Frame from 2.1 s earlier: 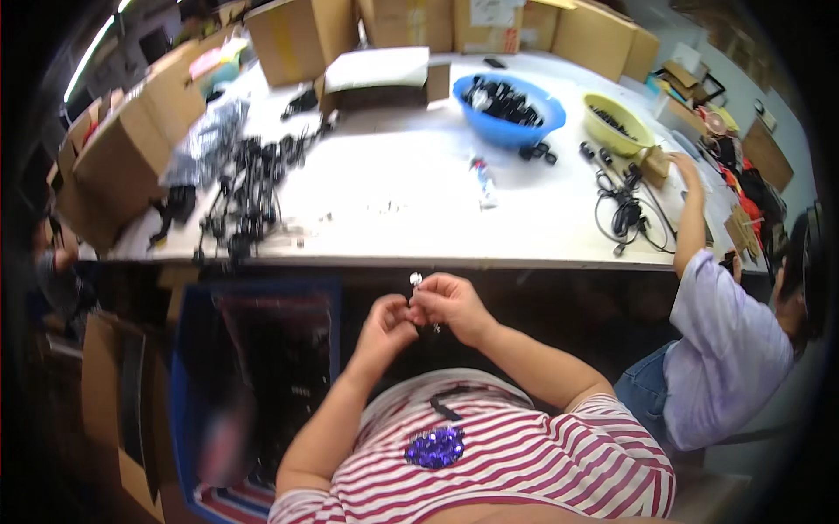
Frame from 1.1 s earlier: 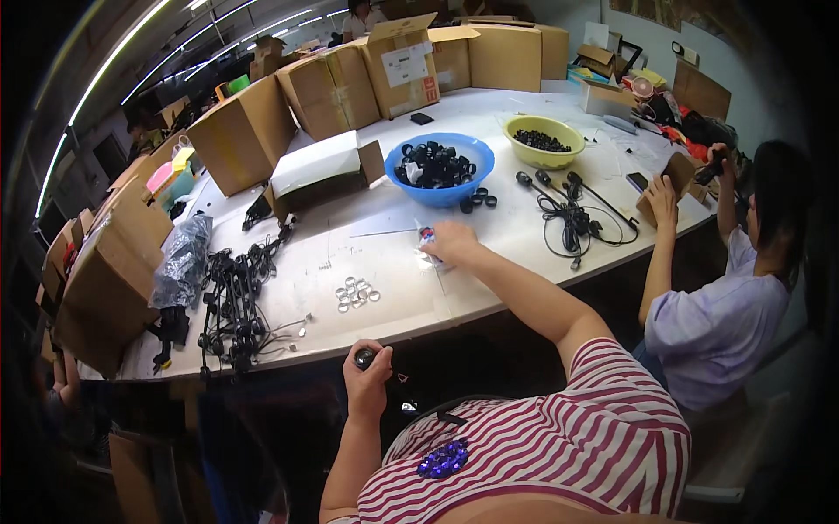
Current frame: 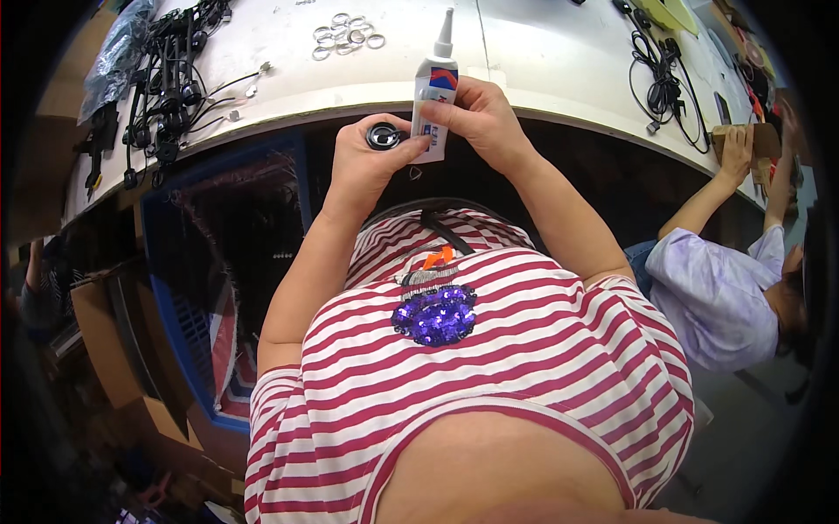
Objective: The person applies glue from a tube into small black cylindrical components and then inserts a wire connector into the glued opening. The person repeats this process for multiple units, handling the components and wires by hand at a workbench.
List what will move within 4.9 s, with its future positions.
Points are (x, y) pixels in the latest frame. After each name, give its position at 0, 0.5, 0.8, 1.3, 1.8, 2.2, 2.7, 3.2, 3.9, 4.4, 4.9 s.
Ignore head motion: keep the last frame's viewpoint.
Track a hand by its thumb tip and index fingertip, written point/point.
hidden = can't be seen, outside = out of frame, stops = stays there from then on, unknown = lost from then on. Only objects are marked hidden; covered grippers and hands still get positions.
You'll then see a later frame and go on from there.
white glue tube: (434, 102) (432, 132) (426, 149) (431, 158) (433, 152) (515, 136) (519, 150) (490, 152) (480, 152) (489, 141) (474, 96)
black gooseneck lamp with cable: (383, 136) (370, 121) (367, 124) (379, 133) (379, 128) (355, 126) (357, 135) (375, 143) (380, 142) (386, 135) (383, 121)
left hand: (426, 144)/(419, 137) (415, 122)/(410, 103) (414, 125)/(409, 108) (423, 138)/(417, 124) (420, 133)/(412, 113) (395, 134)/(379, 115) (396, 135)/(383, 140) (392, 154)/(402, 135) (399, 152)/(407, 134) (408, 148)/(412, 132) (402, 147)/(406, 108)
right hand: (423, 109)/(418, 107) (421, 103)/(421, 118) (422, 110)/(428, 124) (424, 124)/(434, 133) (423, 116)/(427, 128) (492, 83)/(476, 111) (480, 106)/(484, 149) (437, 116)/(444, 157) (419, 125)/(428, 158) (431, 113)/(436, 143) (469, 59)/(456, 75)

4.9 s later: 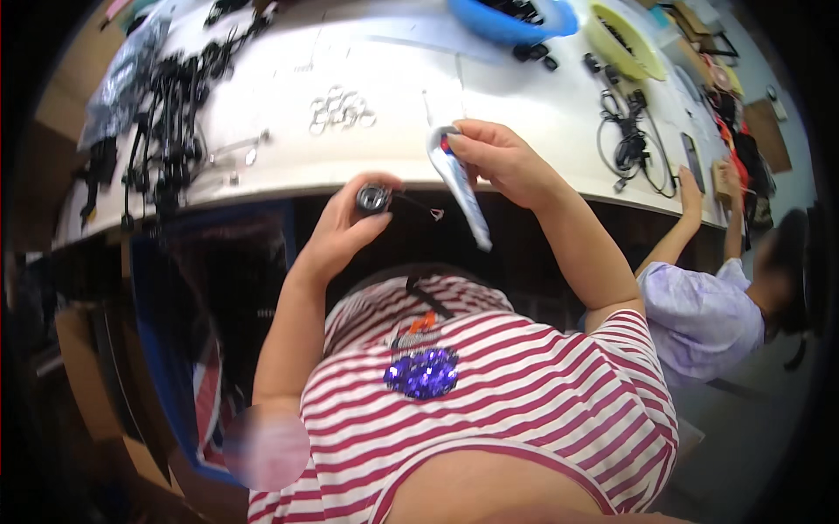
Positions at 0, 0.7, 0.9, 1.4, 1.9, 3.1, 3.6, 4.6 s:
white glue tube: (455, 177) (460, 83) stops
black gooseneck lamp with cable: (374, 199) (349, 179) (367, 176) (371, 179) (327, 172) (382, 178) (359, 190) (408, 184)
small clear lens: hidden hidden hidden hidden hidden (387, 177) (371, 186) (409, 189)
black ring cap: hidden hidden hidden hidden hidden hidden (548, 60) (433, 179)
left hand: (391, 224)/(394, 186) (356, 202)/(361, 152) (377, 200)/(372, 150) (389, 210)/(381, 152) (340, 196)/(337, 156) (391, 201)/(397, 189) (382, 208)/(388, 186) (406, 216)/(413, 197)
right hand: (452, 143)/(440, 157) (412, 262)/(399, 238) (381, 267)/(370, 256) (384, 266)/(390, 269) (391, 184)/(391, 180) (415, 179)/(396, 154) (544, 63)/(549, 56) (450, 192)/(429, 159)

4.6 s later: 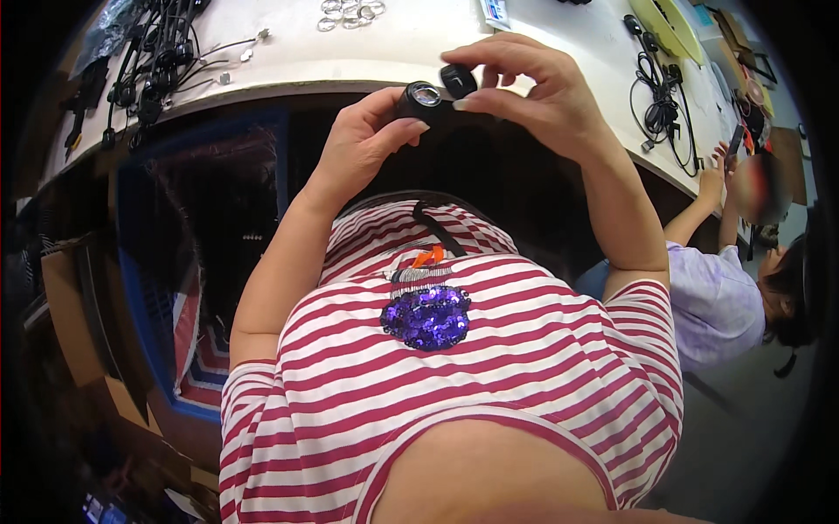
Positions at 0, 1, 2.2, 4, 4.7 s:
black gooseneck lamp with cable: (418, 103) (441, 118) (424, 108) (631, 54) (631, 54)
black ring cap: (458, 80) (449, 108) (458, 105) hidden hidden
left hand: (418, 123)/(428, 105) (441, 140)/(438, 117) (444, 133)/(446, 117) (348, 49)/(366, 26) (176, 66)/(170, 54)
right hand: (475, 97)/(455, 57) (449, 132)/(460, 95) (451, 118)/(472, 103) unknown

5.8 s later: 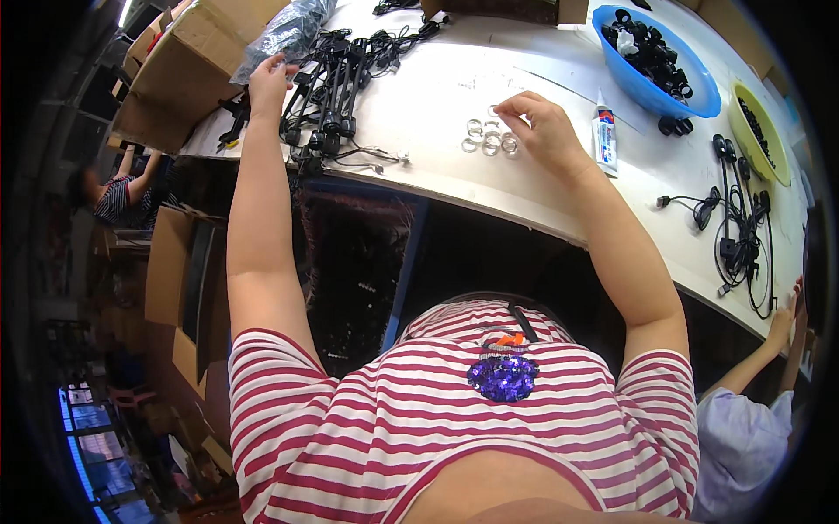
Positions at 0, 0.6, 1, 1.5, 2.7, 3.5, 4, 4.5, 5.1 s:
black gooseneck lamp with cable: hidden hidden (342, 60) (369, 83) (362, 65) (347, 56) outside outside (386, 130)
black gooseneck lamp with cable: hidden hidden hidden hidden (282, 20) (269, 37) (287, 95) (240, 100) hidden
left hand: (289, 63)/(282, 56) (355, 92)/(347, 90) (340, 49)/(349, 58) (361, 87)/(340, 86) (290, 14)/(290, 8) (274, 43)/(277, 32) (288, 99)/(290, 82) (246, 79)/(244, 65) (346, 89)/(401, 100)
right hand: (505, 115)/(501, 113) (505, 116)/(501, 114) (505, 117)/(500, 114) (506, 120)/(501, 115) (502, 124)/(497, 123) (362, 111)/(378, 91) outside outside (458, 76)/(447, 77)

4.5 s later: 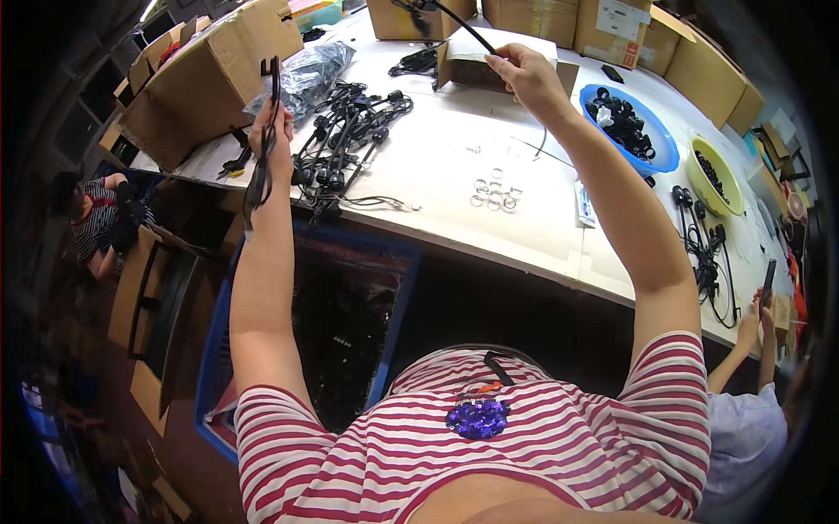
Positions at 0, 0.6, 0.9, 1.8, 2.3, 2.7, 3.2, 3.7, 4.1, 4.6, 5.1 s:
black gooseneck lamp with cable: (472, 33) (441, 172) (468, 189) (487, 283) (515, 323) (517, 336) (524, 338) (531, 343) (532, 348) stops
left hand: (282, 105)/(282, 91) (425, 130)/(451, 150) (483, 223)/(489, 217) (478, 289)/(494, 254) (507, 330)/(510, 307) (484, 301)/(485, 295) (487, 319)/(488, 313) (491, 324)/(491, 319) (494, 319)/(494, 315) (500, 324)/(494, 325) (501, 325)/(495, 325)
right hand: (491, 58)/(494, 61) (504, 137)/(498, 137) (515, 272)/(548, 192) (524, 317)/(523, 298) (506, 303)/(505, 302) (501, 316)/(504, 316) (510, 319)/(513, 318) (513, 326)/(514, 329) (515, 332)/(518, 335) (518, 320)/(516, 322) (516, 327)/(515, 325)

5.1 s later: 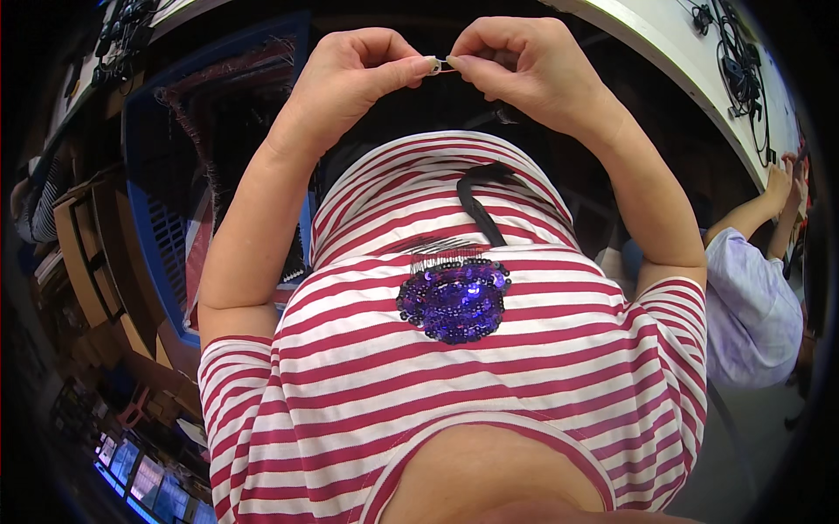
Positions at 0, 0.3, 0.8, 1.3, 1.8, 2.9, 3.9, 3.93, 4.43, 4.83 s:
white glue tube: hidden hidden hidden hidden hidden hidden outside outside (473, 3) (477, 16)
black gooseneck lamp with cable: (506, 107) (511, 113) (508, 110) (503, 57) (523, 78) (385, 32) outside outside outside outside
left hand: (429, 69)/(420, 72) (433, 72)/(431, 75) (435, 54)/(438, 61) (451, 63)/(449, 66) (450, 45)/(451, 52) (383, 34)/(403, 2) outside outside outside (456, 8)/outside
right hand: (457, 67)/(457, 66) (460, 62)/(459, 69) (474, 52)/(458, 58) (473, 61)/(461, 48) (481, 65)/(483, 51) (434, 46)/(439, 32) outside outside outside outside/(478, 12)

